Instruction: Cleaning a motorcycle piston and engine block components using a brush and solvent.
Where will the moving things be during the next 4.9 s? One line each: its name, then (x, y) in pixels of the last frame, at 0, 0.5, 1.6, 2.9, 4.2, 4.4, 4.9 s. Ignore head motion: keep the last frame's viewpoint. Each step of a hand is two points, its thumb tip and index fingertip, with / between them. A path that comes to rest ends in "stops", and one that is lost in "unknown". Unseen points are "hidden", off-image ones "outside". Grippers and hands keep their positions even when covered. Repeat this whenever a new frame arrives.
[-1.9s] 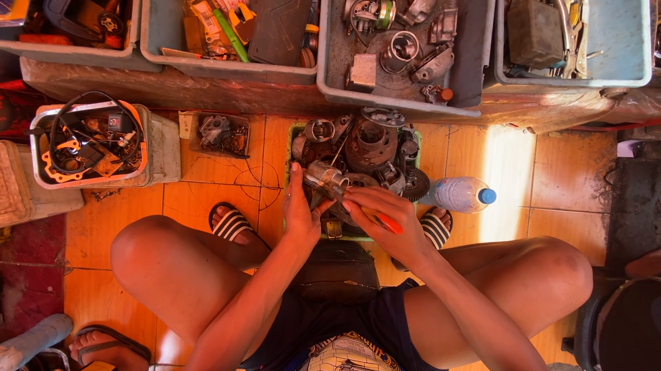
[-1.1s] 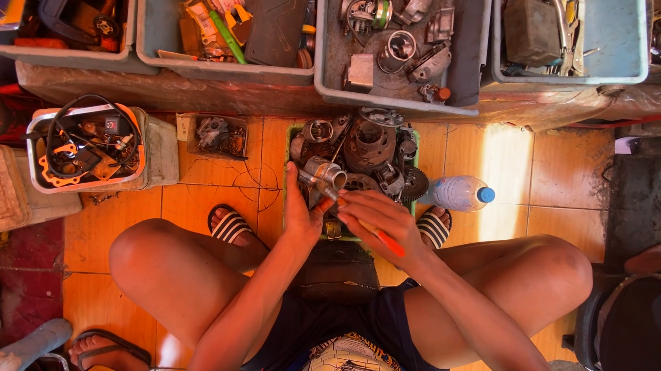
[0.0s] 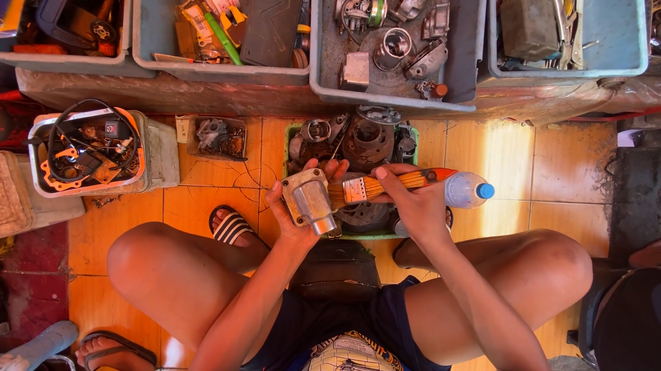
metal intake manifold with reed valve: (309, 200) (325, 211) (345, 192) (341, 193) (335, 196) (334, 195) (327, 186)
wooden paintbrush with red tip: (390, 183) (401, 183) (381, 196) (384, 193) (370, 209) (359, 218) (369, 218)
left hand: (274, 182)/(313, 157) (294, 188)/(337, 164) (326, 174)/(340, 170) (317, 177)/(321, 174) (320, 178)/(328, 173) (318, 177)/(323, 172) (298, 169)/(314, 166)
right hand: (378, 171)/(377, 172) (386, 169)/(388, 170) (362, 189)/(361, 187) (361, 186)/(357, 185) (350, 207)/(340, 201) (343, 223)/(335, 219) (346, 222)/(338, 218)

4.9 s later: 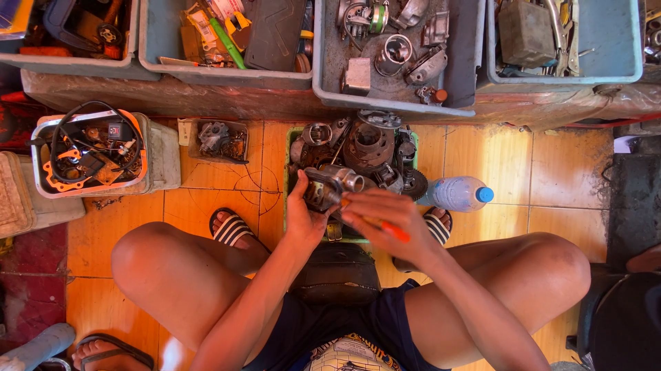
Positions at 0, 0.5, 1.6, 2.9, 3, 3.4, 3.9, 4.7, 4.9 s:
metal intake manifold with reed valve: (329, 188) (317, 185) (315, 180) (346, 174) (346, 173) (351, 171) (343, 176) (326, 181) (325, 190)
wooden paintbrush with red tip: (372, 217) (347, 233) (352, 227) (390, 175) (391, 177) (402, 179) (391, 187) (380, 195) (422, 164)
left hand: (300, 170)/(316, 168) (289, 172)/(306, 170) (289, 170)/(309, 166) (317, 173)/(329, 154) (318, 176)/(328, 152) (327, 198)/(324, 160) (341, 201)/(342, 174) (337, 199)/(327, 163) (326, 208)/(331, 163)
right hand: (349, 221)/(341, 217) (334, 237)/(326, 234) (337, 231)/(332, 226) (376, 184)/(382, 161) (375, 184)/(385, 161) (384, 181)/(390, 163) (376, 187)/(366, 183) (375, 187)/(370, 208) (419, 158)/(405, 145)

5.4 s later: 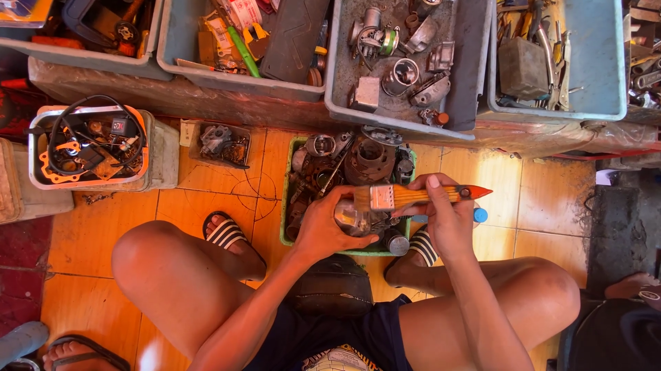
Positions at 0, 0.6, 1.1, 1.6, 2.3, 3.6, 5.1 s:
wooden paintbrush with red tip: (421, 195) (406, 211) (409, 206) (407, 207) (408, 209) (403, 202) (422, 201)
left hand: (374, 240)/(359, 190) (355, 233)/(357, 192) (351, 230)/(356, 191) (358, 231)/(350, 182) (372, 232)/(346, 182) (355, 231)/(354, 188) (355, 222)/(343, 179)
right hand: (431, 178)/(417, 184) (406, 191)/(403, 214) (409, 183)/(404, 209) (403, 185)/(395, 208) (408, 185)/(396, 207) (403, 187)/(394, 198) (421, 178)/(408, 202)

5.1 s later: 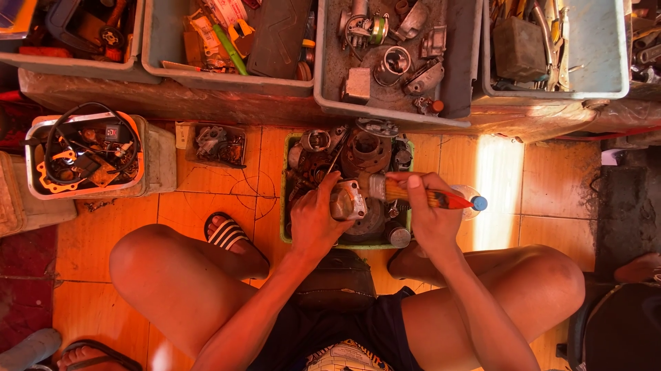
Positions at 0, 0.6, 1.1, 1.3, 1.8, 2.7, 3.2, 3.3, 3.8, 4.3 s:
metal intake manifold with reed valve: (347, 201) (344, 201) (347, 207) (346, 206) (340, 204) (337, 201) (333, 204) (337, 202) stops
wooden paintbrush with red tip: (413, 193) (410, 198) (427, 197) (435, 194) (424, 199) (428, 202) (402, 205) (407, 206) (406, 205) (399, 201)
left hand: (351, 216)/(335, 174) (358, 216)/(341, 172) (374, 230)/(353, 179) (371, 229)/(349, 178) (368, 224)/(338, 177) (319, 194)/(344, 198) (328, 192)/(320, 196) (327, 196)/(330, 202) (327, 198)/(329, 194) (328, 199)/(336, 202)
right hand: (410, 170)/(399, 194) (407, 179)/(400, 201) (428, 174)/(416, 200) (438, 171)/(421, 198) (422, 177)/(408, 200) (434, 179)/(416, 200) (394, 191)/(391, 207) (396, 189)/(389, 201) (395, 187)/(387, 194) (392, 182)/(383, 191)

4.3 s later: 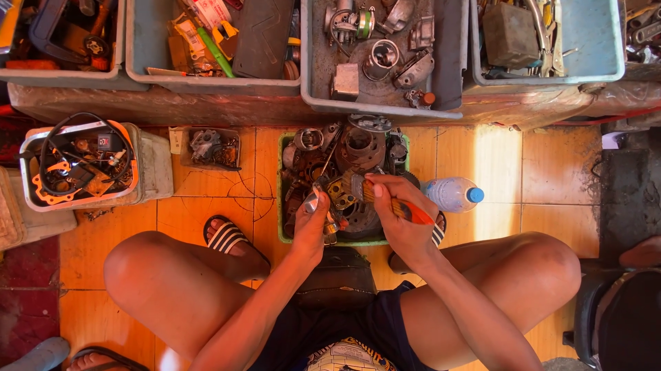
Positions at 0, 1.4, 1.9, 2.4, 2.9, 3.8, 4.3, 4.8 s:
wooden paintbrush with red tip: (389, 199) (393, 201) (388, 191) (416, 181) (407, 184) (383, 197) stops
left hand: (323, 199)/(331, 201) (322, 189)/(327, 203) (326, 194)/(328, 202) (312, 191)/(338, 185) (296, 191)/(336, 188) (322, 190)/(318, 195) (308, 189)/(336, 186) (305, 188)/(334, 186)
right hand: (381, 181)/(373, 189) (370, 180)/(367, 185) (374, 174)/(368, 180) (408, 157)/(396, 175) (409, 159)/(393, 180) (373, 180)/(367, 187) stops

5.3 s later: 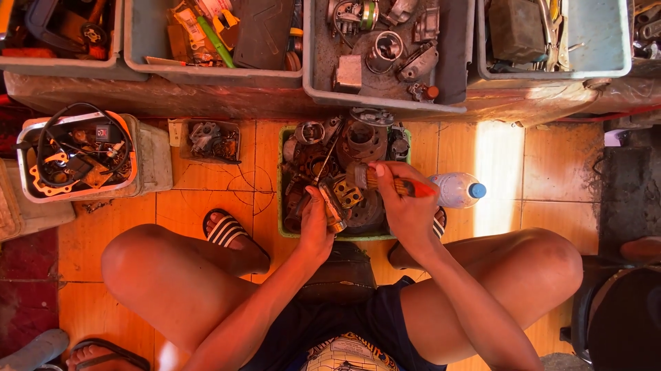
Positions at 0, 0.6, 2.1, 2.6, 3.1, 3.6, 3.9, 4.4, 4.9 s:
metal intake manifold with reed valve: (338, 200) (328, 197) (335, 193) (328, 199) (324, 197) (327, 196) (327, 197) (329, 199) (325, 203)
wooden paintbrush with red tip: (391, 182) (383, 191) (380, 187) (431, 173) (389, 187) (392, 188) (396, 186) (384, 194) (374, 196)
left hand: (314, 187)/(339, 189) (301, 183)/(330, 185) (335, 202)/(337, 175) (309, 178)/(322, 180) (301, 176)/(323, 167) (306, 177)/(323, 173) (302, 179)/(321, 174) (306, 181)/(326, 179) (302, 180)/(326, 175)
right hand: (381, 161)/(373, 173) (369, 176)/(368, 188) (361, 192)/(365, 179) (443, 153)/(400, 163) (390, 166)/(372, 180) (384, 170)/(372, 182) (385, 166)/(375, 184) (378, 175)/(367, 187) (363, 180)/(351, 189)

